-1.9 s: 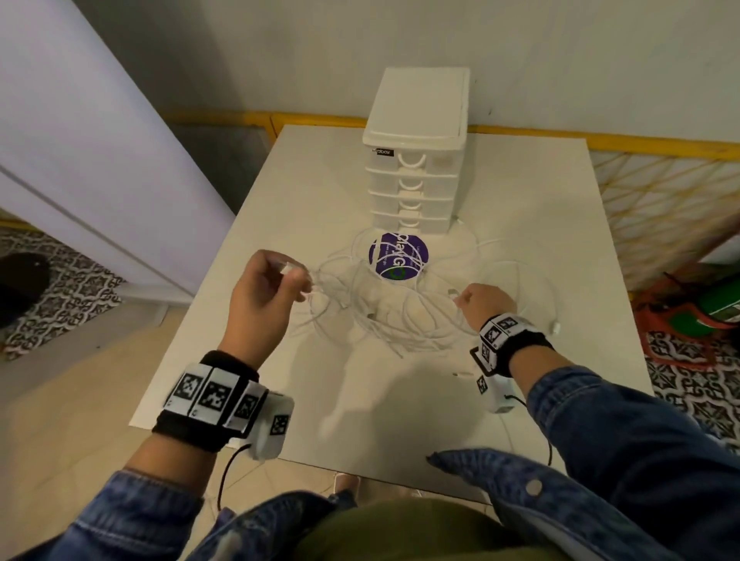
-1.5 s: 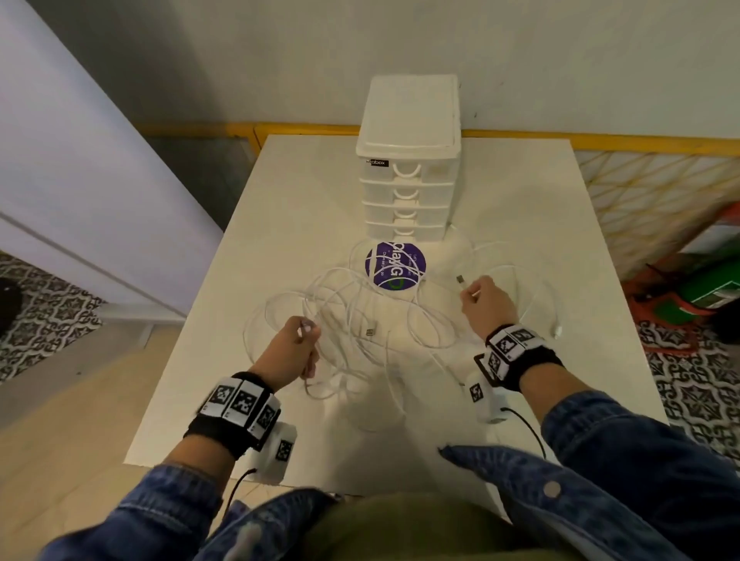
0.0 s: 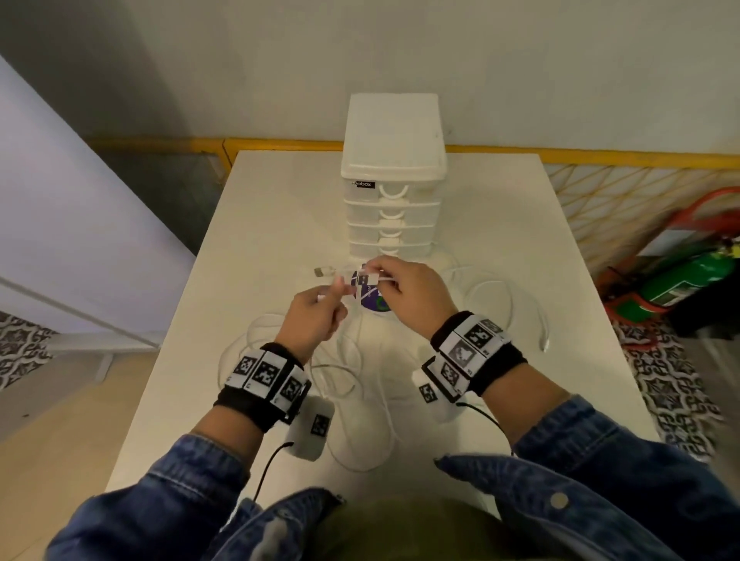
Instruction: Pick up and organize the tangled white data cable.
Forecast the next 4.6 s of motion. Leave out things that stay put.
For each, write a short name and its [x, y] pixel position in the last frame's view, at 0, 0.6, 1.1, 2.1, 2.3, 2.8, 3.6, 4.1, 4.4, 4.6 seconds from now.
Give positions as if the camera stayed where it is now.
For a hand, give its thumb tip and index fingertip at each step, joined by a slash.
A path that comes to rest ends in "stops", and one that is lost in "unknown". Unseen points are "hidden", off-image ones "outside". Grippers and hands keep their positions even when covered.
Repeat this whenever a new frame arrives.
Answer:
white data cables: [361, 341] [405, 335] [387, 334] [416, 317] [410, 316] [409, 321] [397, 325] [388, 299] [389, 309] [383, 302]
left hand: [339, 272]/[353, 290] [351, 222]/[368, 227] [371, 234]/[374, 245] [427, 226]/[420, 218] [403, 215]/[408, 232] [406, 221]/[428, 238] [398, 214]/[410, 234] [318, 164]/[335, 216] [347, 179]/[349, 233] [311, 166]/[329, 222]
right hand: [381, 280]/[364, 271] [455, 273]/[446, 261] [446, 247]/[447, 242] [422, 237]/[414, 243] [411, 251]/[397, 256] [397, 250]/[383, 275] [367, 311]/[364, 279] [383, 310]/[376, 310] [365, 305]/[362, 270] [365, 305]/[362, 305]

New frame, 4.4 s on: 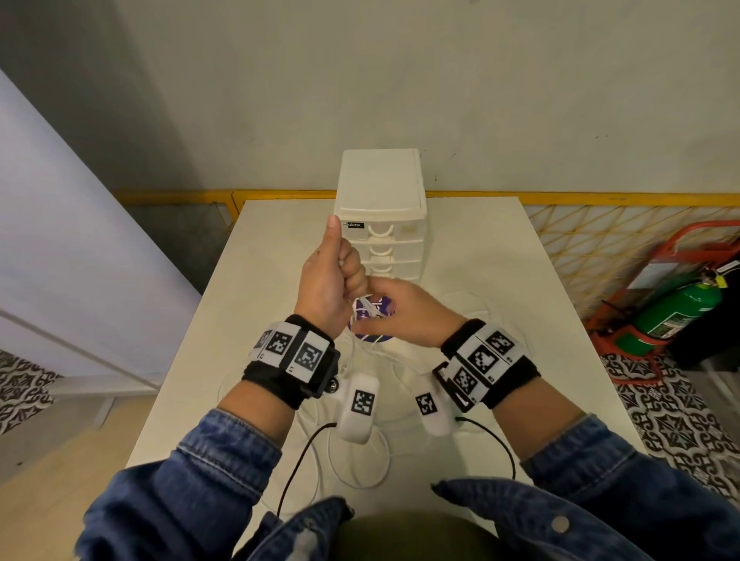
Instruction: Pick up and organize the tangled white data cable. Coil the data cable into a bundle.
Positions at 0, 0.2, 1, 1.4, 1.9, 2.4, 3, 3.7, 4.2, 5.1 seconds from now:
white data cables: [372, 330] [367, 323] [381, 347] [384, 329] [379, 306] [354, 310] [373, 323] [369, 291] [343, 316] [373, 283]
left hand: [333, 218]/[335, 263] [303, 208]/[317, 253] [375, 268]/[384, 302] [372, 234]/[372, 278] [335, 179]/[353, 201] [305, 187]/[322, 196] [376, 250]/[380, 291] [286, 175]/[310, 183] [352, 241]/[350, 265] [351, 207]/[343, 246]
right hand: [352, 327]/[349, 297] [352, 328]/[349, 328] [393, 259]/[386, 267] [400, 236]/[388, 232] [397, 294]/[397, 316] [362, 318]/[350, 321] [380, 263]/[381, 259] [384, 314]/[375, 324] [354, 316]/[344, 317] [410, 323]/[412, 332]

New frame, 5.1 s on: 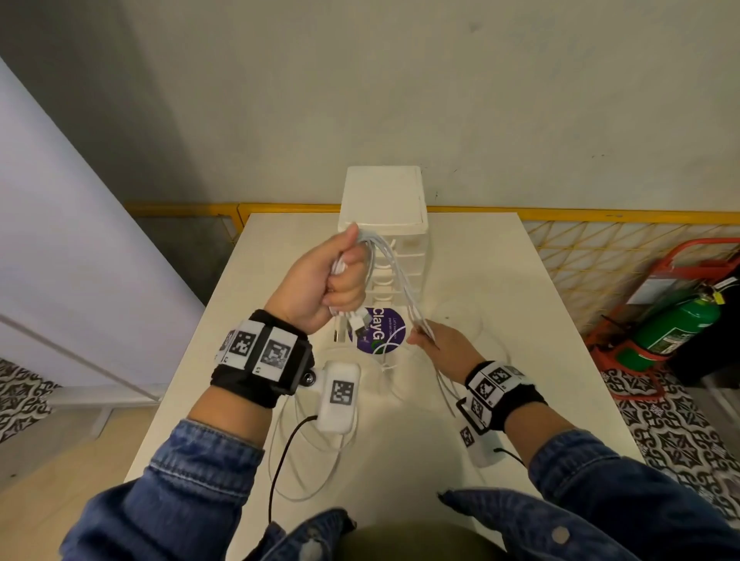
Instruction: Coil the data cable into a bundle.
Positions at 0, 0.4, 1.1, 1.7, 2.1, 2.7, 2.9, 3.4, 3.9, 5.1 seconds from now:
white data cables: [376, 295] [374, 295] [358, 273] [339, 289] [352, 311] [375, 331] [376, 329] [373, 290] [370, 289] [372, 298]
left hand: [357, 223]/[350, 260] [356, 220]/[355, 255] [322, 208]/[325, 243] [288, 201]/[316, 215] [380, 274]/[365, 301] [399, 280]/[389, 334] [410, 299]/[382, 322] [354, 216]/[357, 258] [339, 222]/[343, 261] [364, 238]/[369, 283]
right hand: [411, 335]/[413, 345] [401, 317]/[441, 260] [419, 276]/[406, 276] [358, 335]/[347, 334] [364, 319]/[365, 320] [383, 306]/[392, 288] [396, 287]/[384, 283] [398, 344]/[404, 308] [414, 298]/[430, 257] [401, 273]/[408, 273]

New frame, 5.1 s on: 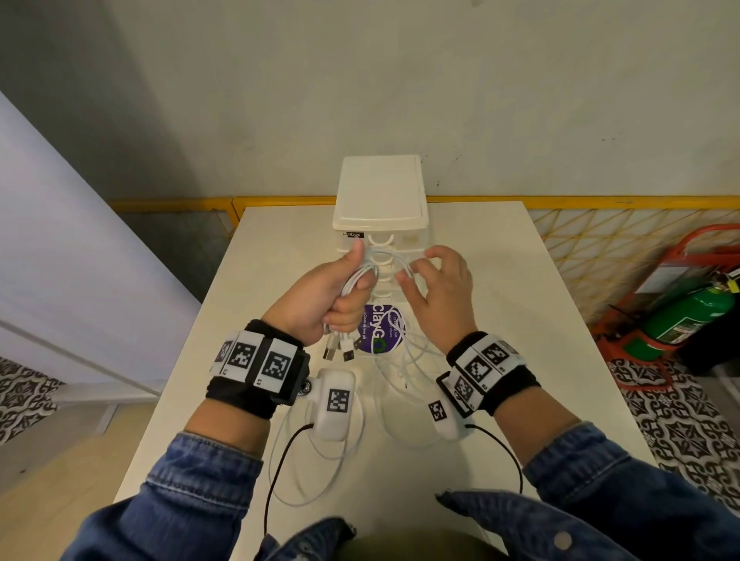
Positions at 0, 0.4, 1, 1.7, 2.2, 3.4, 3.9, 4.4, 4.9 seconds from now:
white data cables: [368, 301] [345, 280] [329, 276] [367, 340] [343, 292] [379, 300] [331, 279] [360, 320] [379, 330]
left hand: [356, 238]/[362, 287] [263, 210]/[321, 233] [358, 243]/[347, 250] [396, 294]/[379, 335] [331, 230]/[314, 253] [364, 235]/[374, 274] [278, 202]/[302, 237] [380, 278]/[360, 317] [405, 294]/[383, 324]
right hand: [399, 273]/[407, 271] [370, 307]/[365, 320] [351, 334]/[351, 342] [376, 314]/[383, 299] [410, 335]/[408, 343] [398, 301]/[389, 303] [373, 343]/[362, 332] [370, 313]/[374, 310] [408, 292]/[400, 297]

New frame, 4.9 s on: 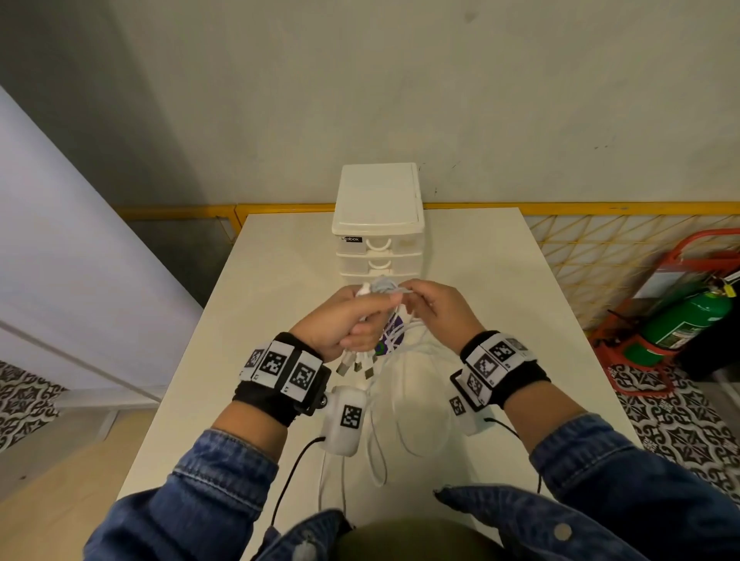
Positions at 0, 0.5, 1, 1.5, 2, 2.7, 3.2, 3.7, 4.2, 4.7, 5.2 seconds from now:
white data cables: [376, 330] [352, 263] [337, 259] [351, 283] [376, 306] [309, 275] [360, 302] [354, 312] [354, 317] [346, 312] [360, 325]
left hand: [400, 294]/[378, 322] [333, 202]/[330, 247] [319, 201]/[315, 237] [360, 254]/[336, 285] [379, 258]/[382, 275] [336, 261]/[323, 274] [376, 296]/[362, 307] [340, 303]/[327, 309] [332, 296]/[319, 301] [342, 305]/[327, 314] [324, 304]/[314, 317]
right hand: [404, 293]/[396, 299] [395, 341]/[405, 338] [425, 334]/[437, 287] [428, 239]/[412, 239] [395, 304]/[392, 324] [355, 336]/[340, 331] [388, 319]/[388, 290] [419, 299]/[417, 297] [449, 314]/[477, 292] [415, 301]/[411, 299] [472, 303]/[470, 306]

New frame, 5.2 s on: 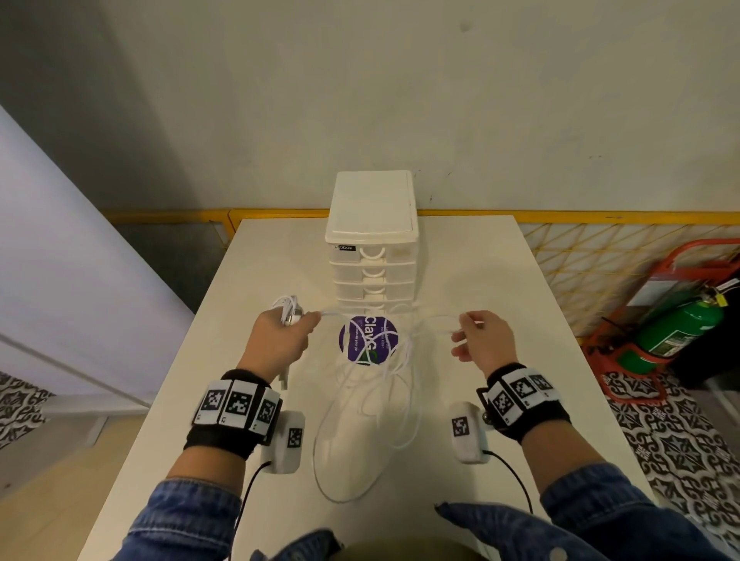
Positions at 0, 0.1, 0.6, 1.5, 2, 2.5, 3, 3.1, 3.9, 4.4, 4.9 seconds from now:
white data cables: [353, 335] [351, 333] [333, 323] [357, 320] [361, 322] [345, 305] [319, 301] [311, 303] [346, 316] [324, 324] [352, 340]
left hand: [315, 315]/[305, 328] [324, 314]/[316, 331] [326, 277]/[315, 300] [366, 315]/[344, 339] [379, 345]/[358, 351] [307, 252]/[331, 277] [277, 243]/[293, 272] [273, 252]/[283, 278] [354, 315]/[335, 336] [303, 299]/[302, 310] [355, 315]/[354, 334]
right hand: [466, 313]/[464, 316] [455, 320]/[471, 318] [386, 342]/[375, 340] [399, 264]/[393, 268] [396, 257]/[387, 251] [368, 336]/[377, 326] [397, 305]/[388, 295] [414, 299]/[401, 293] [388, 308]/[374, 315] [424, 324]/[408, 334] [374, 331]/[387, 355]

